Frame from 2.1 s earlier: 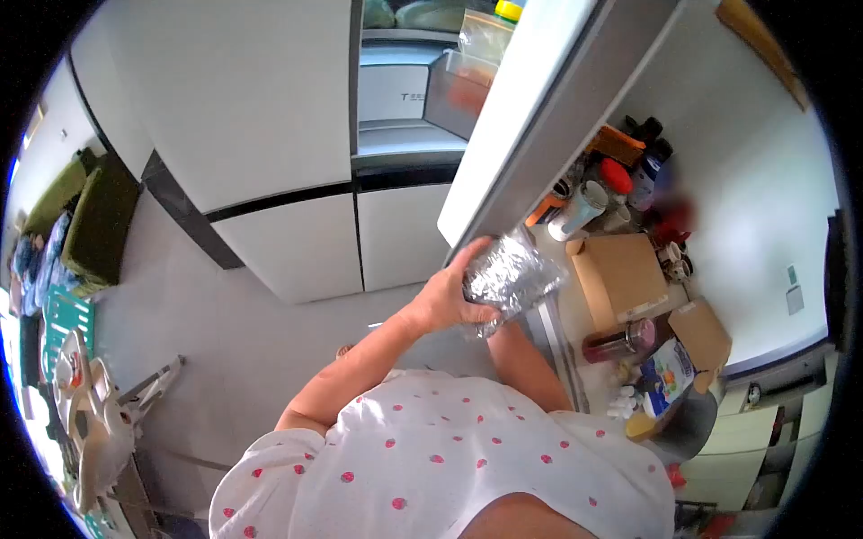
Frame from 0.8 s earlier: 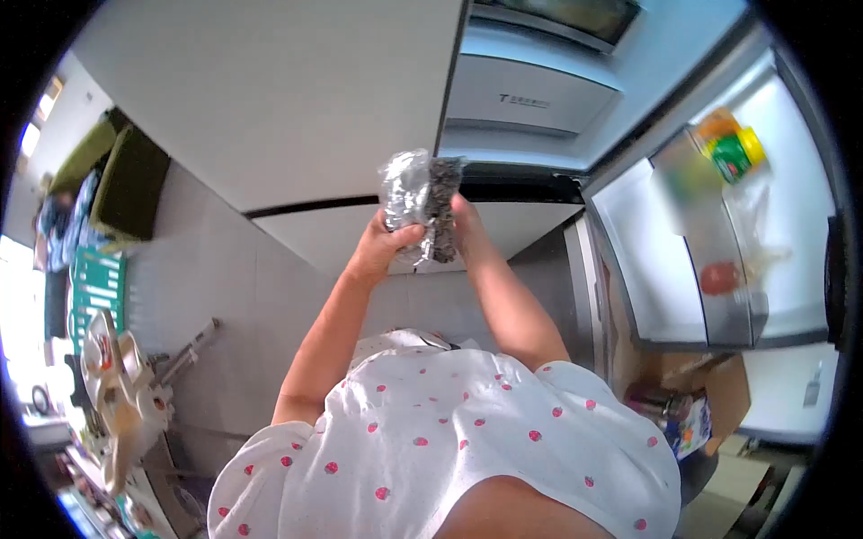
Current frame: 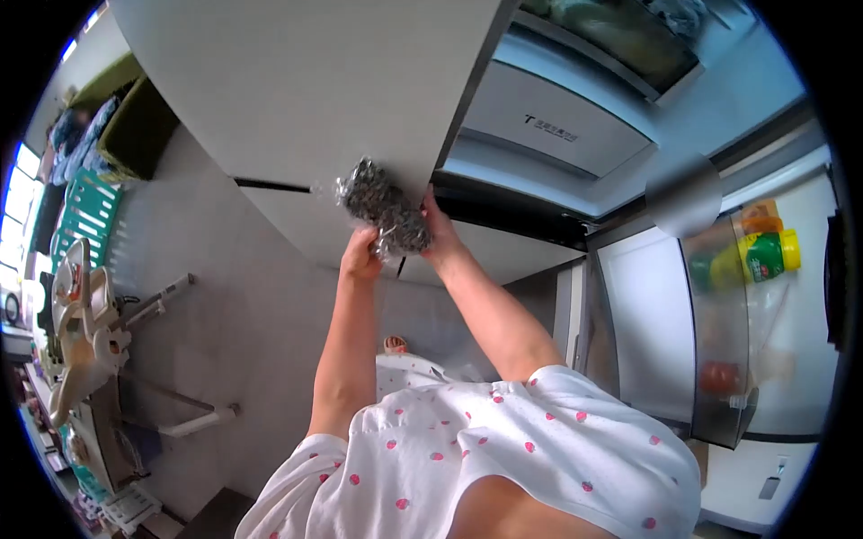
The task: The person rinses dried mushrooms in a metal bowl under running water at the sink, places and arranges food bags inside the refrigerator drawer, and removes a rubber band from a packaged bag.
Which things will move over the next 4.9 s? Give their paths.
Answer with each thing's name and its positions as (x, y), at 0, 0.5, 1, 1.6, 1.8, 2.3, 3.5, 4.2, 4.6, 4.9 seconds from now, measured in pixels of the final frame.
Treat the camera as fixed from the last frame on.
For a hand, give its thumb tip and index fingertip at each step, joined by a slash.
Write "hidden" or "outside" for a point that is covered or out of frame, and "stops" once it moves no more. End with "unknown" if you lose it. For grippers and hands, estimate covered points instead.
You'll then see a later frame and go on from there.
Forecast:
clear bag of dark dried mushrooms: (382, 208) (333, 311) (286, 393) (416, 304) (461, 187) (506, 119) (566, 48) (562, 86) (560, 84) (531, 75)
white fridge drawer marked T: (553, 125) (553, 125) (553, 125) (553, 125) (553, 125) (557, 126) (589, 159) stops
left-hinged upper fridge door: (324, 81) (252, 75) (150, 129) (96, 159) stops
left hand: (372, 231)/(387, 210) (329, 331)/(339, 304) (293, 410)/(287, 388) (406, 334)/(397, 302) (457, 219)/(439, 187) (505, 137)/(487, 116) (554, 78)/(535, 35) (525, 96)/(518, 59) (518, 106)/(503, 83) (526, 96)/(520, 59)
right hand: (428, 188)/(399, 187) (388, 273)/(420, 247) (319, 342)/(333, 302) (465, 224)/(456, 222) (529, 168)/(516, 172) (541, 142)/(530, 148) (576, 143)/(573, 134) (572, 129)/(566, 134) (578, 100)/(582, 96) (533, 96)/(532, 80)

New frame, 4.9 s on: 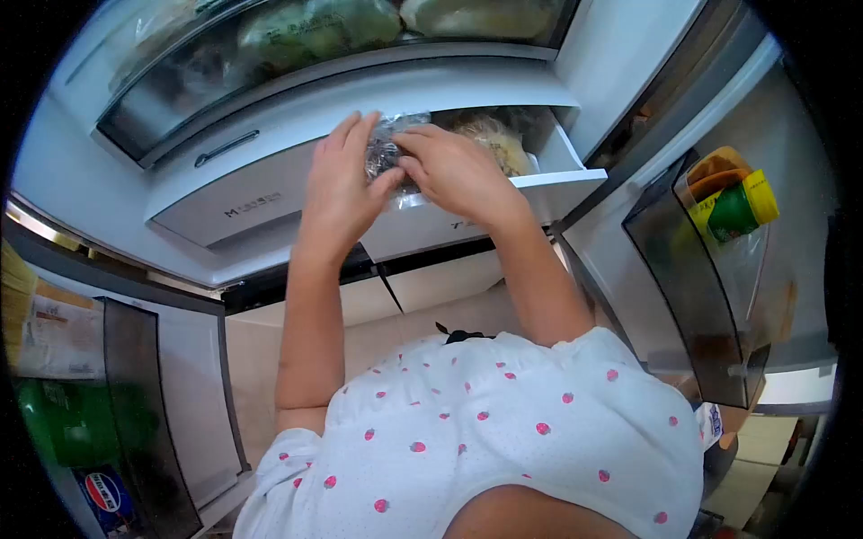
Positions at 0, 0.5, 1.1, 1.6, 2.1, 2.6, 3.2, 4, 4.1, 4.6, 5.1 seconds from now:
clear bag of yellow dried food: (494, 146) (494, 146) (494, 146) (494, 146) (494, 146) (470, 172) (482, 156) (486, 156) (482, 155) (463, 151) (460, 142)
left hand: (401, 169)/(379, 129) (405, 176)/(396, 166) (406, 166)/(398, 161) (407, 148)/(398, 160) (428, 183)/(428, 168) (434, 190)/(430, 177) (451, 174)/(444, 130) (447, 180)/(446, 146) (445, 183)/(446, 153) (448, 193)/(435, 177) (445, 186)/(440, 170)
right hand: (409, 161)/(403, 139) (409, 162)/(401, 150) (421, 170)/(423, 161) (415, 167)/(416, 168) (441, 188)/(438, 173) (483, 154)/(484, 137) (495, 192)/(499, 186) (484, 184)/(481, 164) (483, 180)/(480, 159) (481, 176)/(480, 162) (471, 180)/(479, 163)

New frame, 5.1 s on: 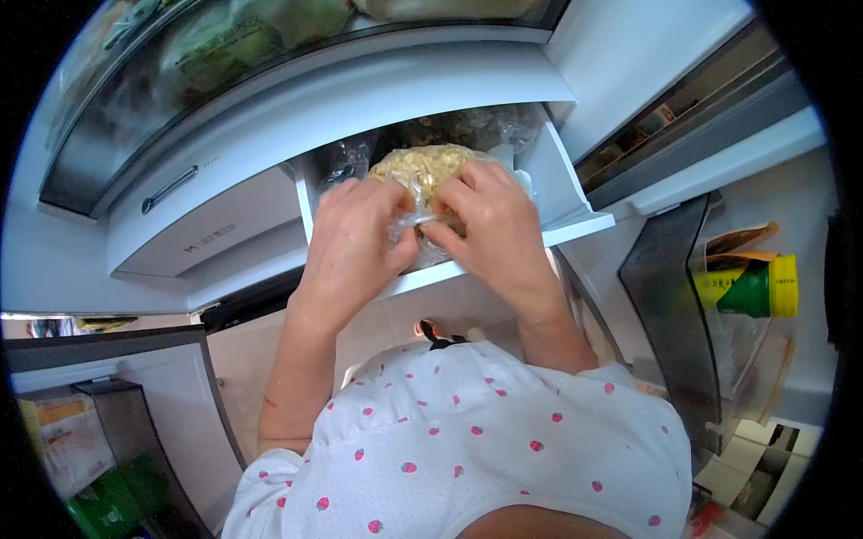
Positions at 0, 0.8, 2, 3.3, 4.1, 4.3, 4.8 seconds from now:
clear bag of yellow dried food: (422, 190) (430, 206) (437, 244) (412, 214) (433, 232) (441, 222) (444, 239)
left hand: (409, 233)/(401, 215) (335, 203)/(329, 203) (357, 291)/(367, 277) (347, 250)/(352, 236) (368, 245)/(320, 187) (372, 227)/(342, 176) (341, 160)/(383, 160)
right hand: (440, 223)/(449, 203) (503, 168)/(508, 178) (475, 274)/(467, 251) (420, 212)/(418, 179) (513, 214)/(529, 172) (538, 174)/(587, 131) (532, 128)/(503, 152)

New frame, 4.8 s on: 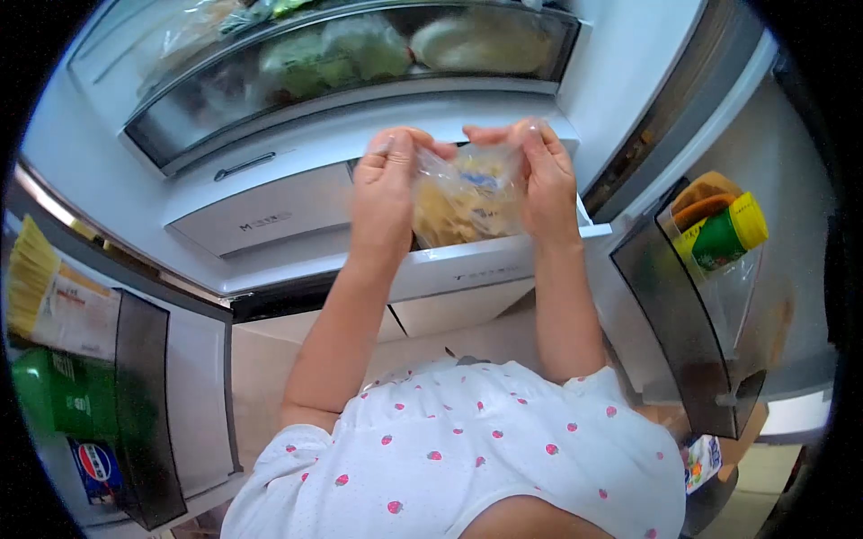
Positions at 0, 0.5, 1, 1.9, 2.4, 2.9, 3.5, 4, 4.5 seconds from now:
clear bag of yellow dried food: (467, 197) (460, 202) (469, 209) (461, 209) (483, 203) (466, 214) (445, 215) (454, 206) (459, 211)
left hand: (407, 130)/(431, 138) (403, 129)/(428, 133) (438, 137)/(458, 152) (465, 164)/(470, 148) (487, 205)/(463, 163) (459, 189)/(447, 181) (449, 150)/(460, 172) (420, 151)/(412, 157) (438, 135)/(449, 161)
right hand: (524, 122)/(506, 139) (490, 127)/(473, 136) (471, 144)/(462, 159) (473, 158)/(456, 178) (485, 154)/(466, 163) (476, 208)/(474, 200) (475, 173)/(494, 181) (488, 218)/(499, 221) (496, 177)/(492, 209)

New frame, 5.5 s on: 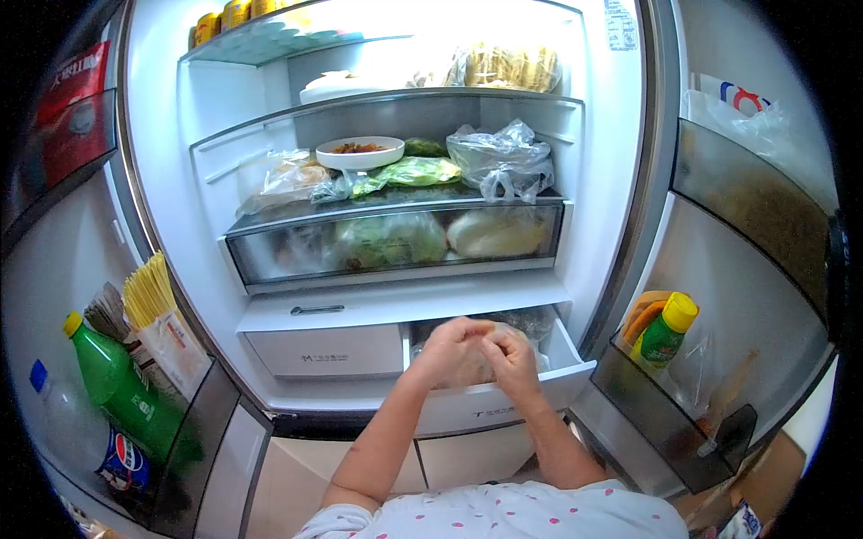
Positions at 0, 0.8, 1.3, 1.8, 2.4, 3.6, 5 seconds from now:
white fridge drawer marked T: (494, 406) (494, 406) (494, 406) (494, 406) (494, 406) (494, 406) (481, 338)
left hand: (483, 335)/(488, 324) (486, 341)/(490, 332) (488, 337)/(487, 329) (490, 345)/(487, 337) (487, 333)/(486, 336) (484, 360)/(477, 351) (459, 350)/(458, 334)
right hand: (485, 342)/(483, 342) (493, 343)/(487, 345) (504, 335)/(496, 335) (500, 348)/(499, 343) (499, 335)/(507, 334) (487, 335)/(492, 327) (475, 347)/(474, 330)

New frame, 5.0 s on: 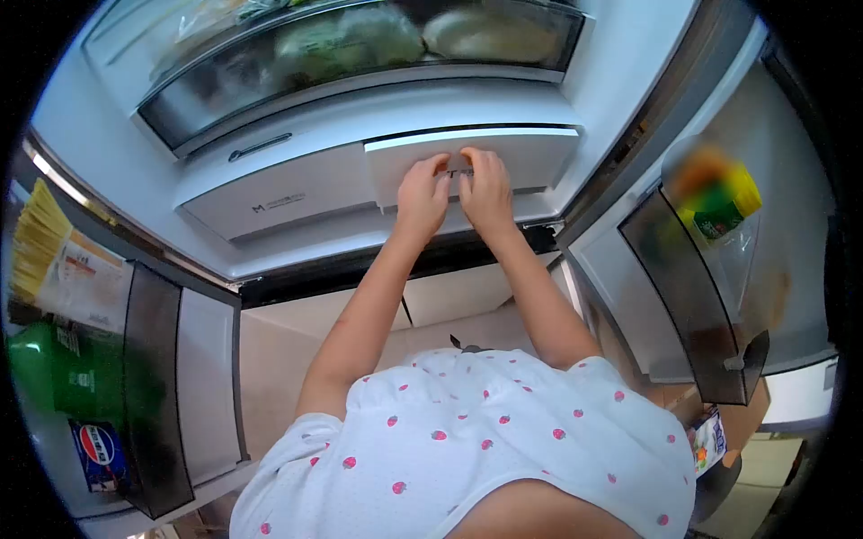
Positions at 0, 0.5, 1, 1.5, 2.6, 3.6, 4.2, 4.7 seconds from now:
left-hinged upper fridge door: (108, 350) (108, 350) (108, 350) (108, 350) (84, 310) (233, 215) stops
right-hinged upper fridge door: (742, 236) (742, 236) (742, 236) (742, 236) (742, 236) (705, 228) (705, 213) (727, 245)
left hand: (446, 177)/(444, 157) (438, 222)/(428, 197) (299, 403)/(274, 380) (228, 529)/(201, 519) (322, 532)/(286, 513) (628, 375)/(627, 375) (626, 354)/(630, 357) (607, 373)/(606, 379)
right hand: (466, 174)/(465, 153) (429, 233)/(430, 214) (296, 415)/(277, 394) (230, 536)/(208, 527) (305, 526)/(295, 514) (624, 383)/(627, 379) (628, 377)/(636, 371) (599, 407)/(605, 402)

